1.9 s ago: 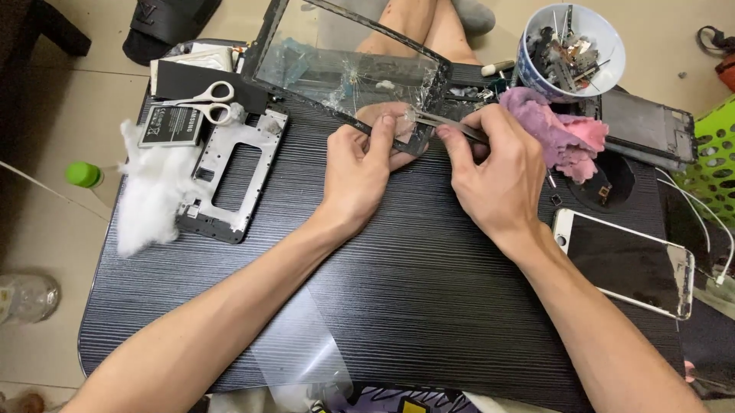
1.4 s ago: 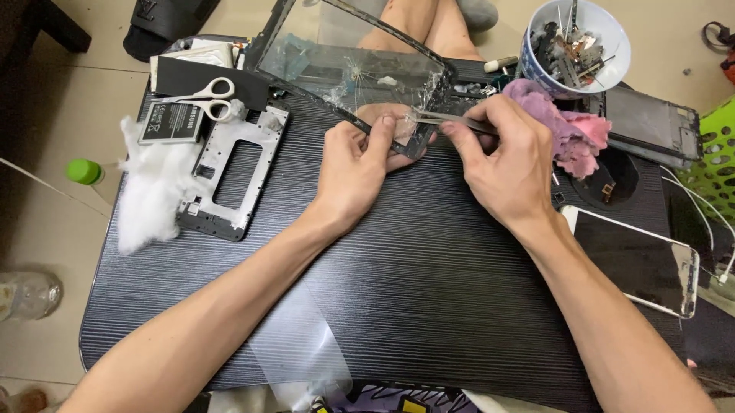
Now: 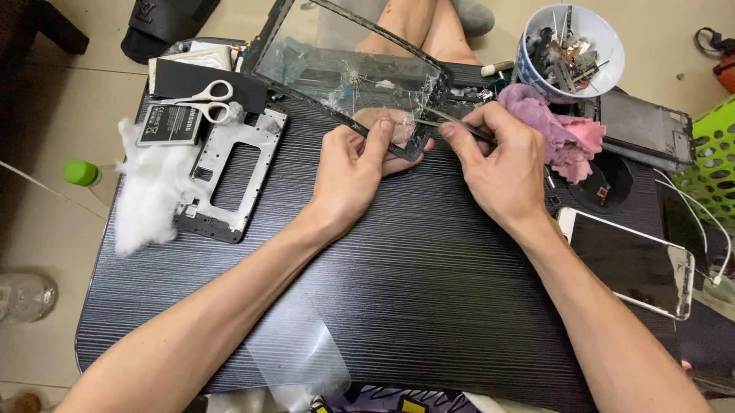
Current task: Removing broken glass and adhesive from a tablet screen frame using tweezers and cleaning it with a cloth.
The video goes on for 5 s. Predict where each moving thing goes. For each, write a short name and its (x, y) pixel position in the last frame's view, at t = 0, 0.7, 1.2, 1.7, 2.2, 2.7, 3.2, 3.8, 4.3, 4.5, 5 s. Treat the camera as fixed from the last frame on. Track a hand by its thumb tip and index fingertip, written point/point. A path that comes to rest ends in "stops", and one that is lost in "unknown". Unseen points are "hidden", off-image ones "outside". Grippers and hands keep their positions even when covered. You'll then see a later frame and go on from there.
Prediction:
metal tweezers: (462, 126) (458, 129) (453, 128) (453, 129) (456, 127) (453, 134) (454, 133) (505, 103) (517, 115) (516, 111) (509, 124)
left hand: (378, 126)/(401, 123) (376, 124)/(400, 119) (378, 117)/(402, 114) (386, 109)/(412, 112) (385, 103)/(408, 112) (388, 108)/(412, 112) (386, 105)/(404, 107) (381, 101)/(405, 93) stops
right hand: (443, 127)/(458, 133) (444, 122)/(450, 142) (447, 120)/(452, 150) (446, 121)/(452, 152) (454, 121)/(456, 157) (452, 125)/(456, 168) (453, 122)/(459, 169) (512, 105)/(484, 124) (515, 103)/(509, 114) (509, 106)/(509, 118) (512, 115)/(504, 124)

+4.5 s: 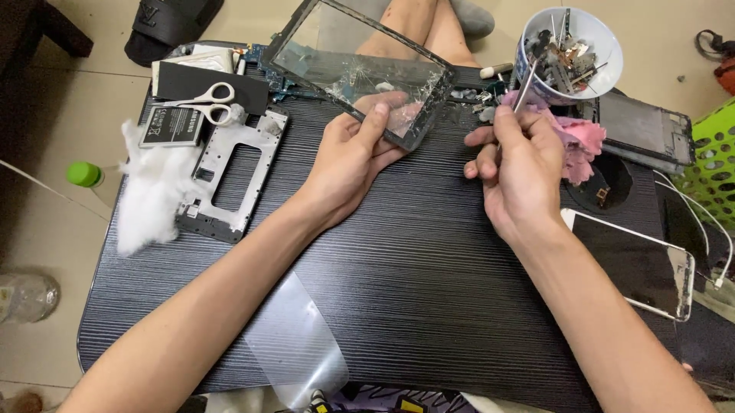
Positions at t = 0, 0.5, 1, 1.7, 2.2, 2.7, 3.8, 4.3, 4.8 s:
metal tweezers: (516, 110) (509, 123) (501, 128) (487, 126) (450, 136) (454, 138) (450, 139) (450, 138) (443, 140)
left hand: (382, 101)/(404, 91) (384, 103)/(406, 94) (385, 103)/(406, 94) (384, 104)/(407, 96) (382, 106)/(403, 93) (378, 103)/(403, 107) stops
right hand: (509, 106)/(509, 118) (512, 114)/(504, 124) (504, 117)/(496, 127) (479, 120)/(474, 122) (447, 137)/(442, 146) (449, 132)/(446, 138) (436, 131)/(449, 137) (432, 132)/(447, 137) (433, 131)/(437, 148)

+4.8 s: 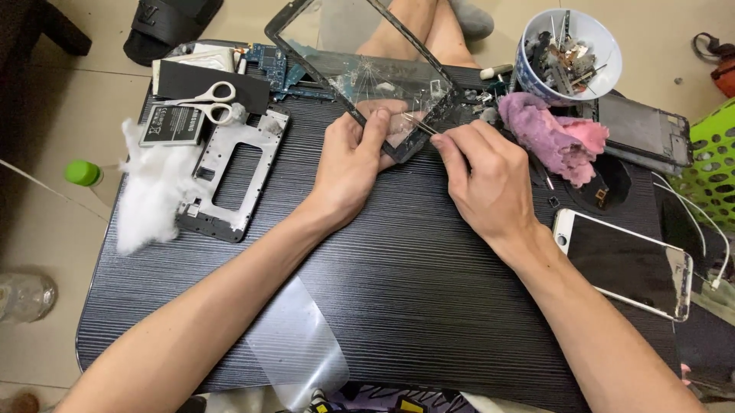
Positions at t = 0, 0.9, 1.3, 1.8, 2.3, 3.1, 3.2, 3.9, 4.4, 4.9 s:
cracked tablet screen with black frame: (363, 60) (364, 60) (361, 62) (363, 63) (364, 61) (359, 60) (356, 59) (352, 56) (346, 52) (343, 55)
metal tweezers: (446, 140) (445, 142) (476, 116) (521, 124) (518, 130) (469, 118) (453, 122) (443, 143) stops
left hand: (381, 110)/(407, 103) (379, 111)/(403, 104) (378, 109)/(402, 101) (380, 110)/(404, 102) (380, 109)/(404, 102) (378, 106)/(400, 98) (377, 100)/(400, 93) (373, 100)/(398, 93) (368, 103)/(390, 92) (366, 102)/(389, 91)
right hand: (435, 131)/(440, 149) (449, 135)/(438, 168) (483, 118)/(460, 139) (541, 109)/(517, 112) (536, 114)/(509, 123) (477, 119)/(450, 131) (461, 129)/(441, 132) (434, 138)/(436, 147) (428, 132)/(434, 143) (433, 131)/(426, 146)

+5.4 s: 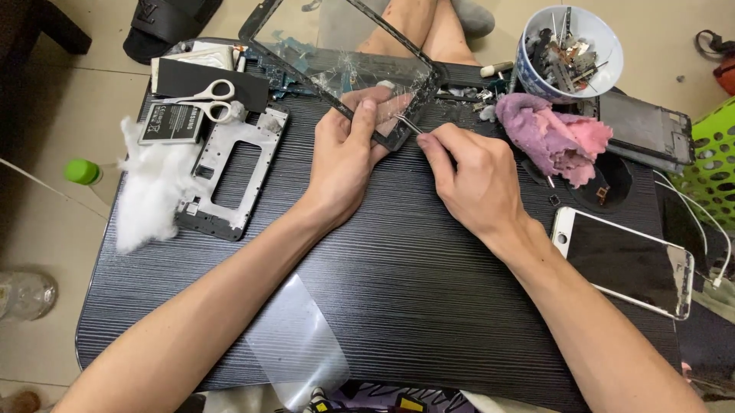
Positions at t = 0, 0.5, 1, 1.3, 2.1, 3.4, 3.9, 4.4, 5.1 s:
left hand: (367, 100)/(390, 88) (367, 100)/(390, 89) (369, 98)/(391, 89) (370, 99)/(392, 90) (368, 98)/(390, 88) (371, 101)/(396, 94) (370, 96)/(396, 87) (364, 95)/(396, 90) (366, 104)/(403, 96)
right hand: (427, 133)/(429, 152) (434, 131)/(435, 155) (430, 133)/(440, 158) (434, 132)/(440, 160) (431, 134)/(432, 159) (431, 132)/(440, 167) (424, 143)/(430, 139) (427, 142)/(435, 144) (424, 145)/(433, 152)

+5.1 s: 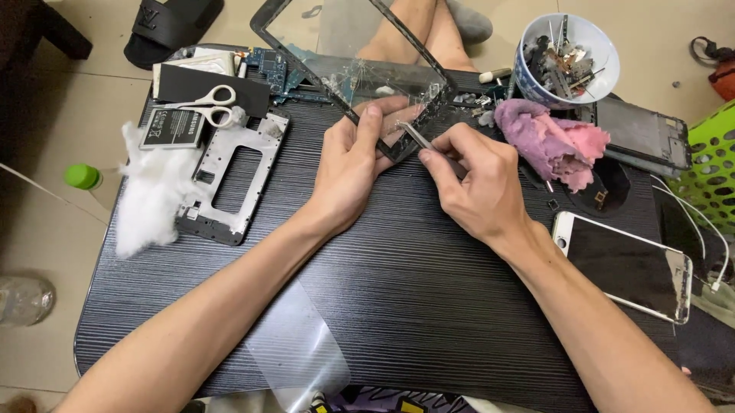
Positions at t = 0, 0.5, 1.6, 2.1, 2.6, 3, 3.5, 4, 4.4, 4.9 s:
cracked tablet screen with black frame: (353, 55) (357, 55) (364, 57) (364, 55) (365, 58) (366, 59) (365, 57) (367, 56) (341, 55) (332, 55)
left hand: (366, 108)/(403, 100) (373, 108)/(409, 100) (375, 102)/(408, 98) (374, 98)/(407, 98) (376, 100)/(409, 99) (377, 100)/(409, 98) (377, 98)/(408, 99) (378, 98)/(407, 99) (359, 98)/(393, 86) (353, 97)/(385, 84)
right hand: (424, 149)/(433, 156) (423, 149)/(432, 160) (423, 148)/(433, 154) (427, 145)/(431, 149) (427, 147)/(429, 152) (427, 146)/(427, 153) (426, 145)/(426, 150) (427, 143)/(426, 149) (426, 139)/(434, 145) (426, 135)/(430, 132)

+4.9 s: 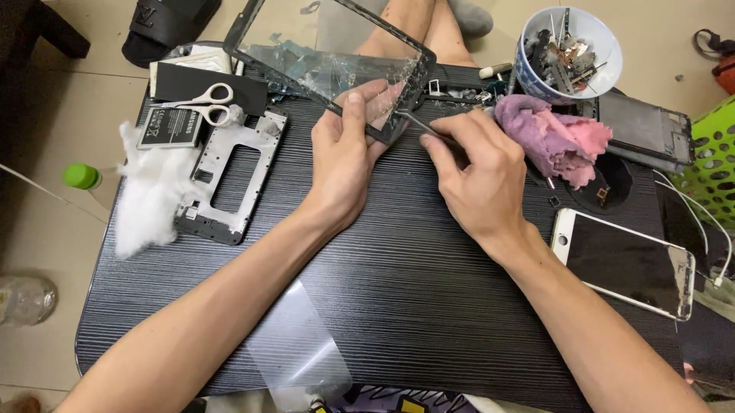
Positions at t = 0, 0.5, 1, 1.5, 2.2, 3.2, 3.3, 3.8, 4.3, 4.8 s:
metal tweezers: (441, 137) (438, 135) (438, 134) (440, 133) (441, 133) (464, 118) (505, 113) (502, 122) (513, 110) (515, 127)
left hand: (351, 93)/(384, 80) (351, 94)/(381, 82) (354, 92)/(384, 81) (353, 91)/(384, 78) (352, 89)/(385, 77) (360, 93)/(391, 85) (360, 94)/(391, 86) (364, 95)/(396, 88) stops
right hand: (425, 132)/(429, 128) (420, 133)/(420, 128) (421, 131)/(421, 126) (425, 129)/(425, 124) (429, 132)/(428, 125) (458, 116)/(462, 109) (503, 95)/(506, 95) (531, 93)/(510, 105) stops

